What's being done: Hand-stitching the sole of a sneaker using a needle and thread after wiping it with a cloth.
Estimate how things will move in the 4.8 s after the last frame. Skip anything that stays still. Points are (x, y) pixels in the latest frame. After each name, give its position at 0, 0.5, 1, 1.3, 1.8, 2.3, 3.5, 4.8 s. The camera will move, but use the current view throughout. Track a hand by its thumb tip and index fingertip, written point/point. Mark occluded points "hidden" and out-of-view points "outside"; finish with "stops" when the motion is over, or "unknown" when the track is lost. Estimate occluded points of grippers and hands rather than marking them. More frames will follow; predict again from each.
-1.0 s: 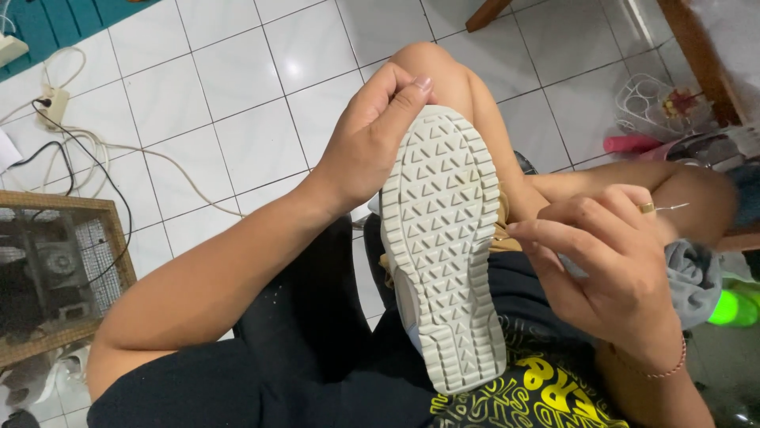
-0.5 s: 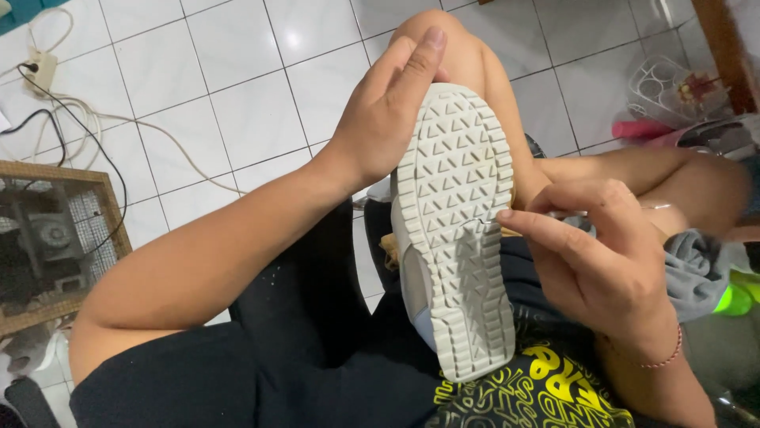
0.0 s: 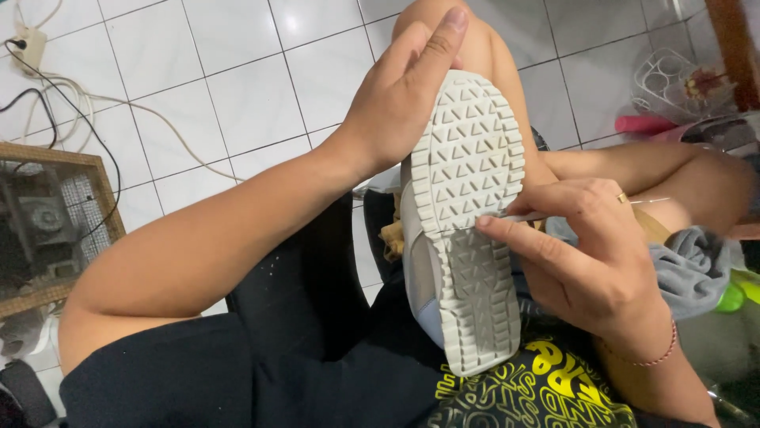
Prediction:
left hand: (459, 13)/(439, 80) (463, 16)/(423, 81) (466, 18)/(428, 83) (468, 18)/(422, 81) (467, 17)/(439, 84) (462, 14)/(454, 82) (469, 19)/(449, 86) (468, 17)/(435, 84)

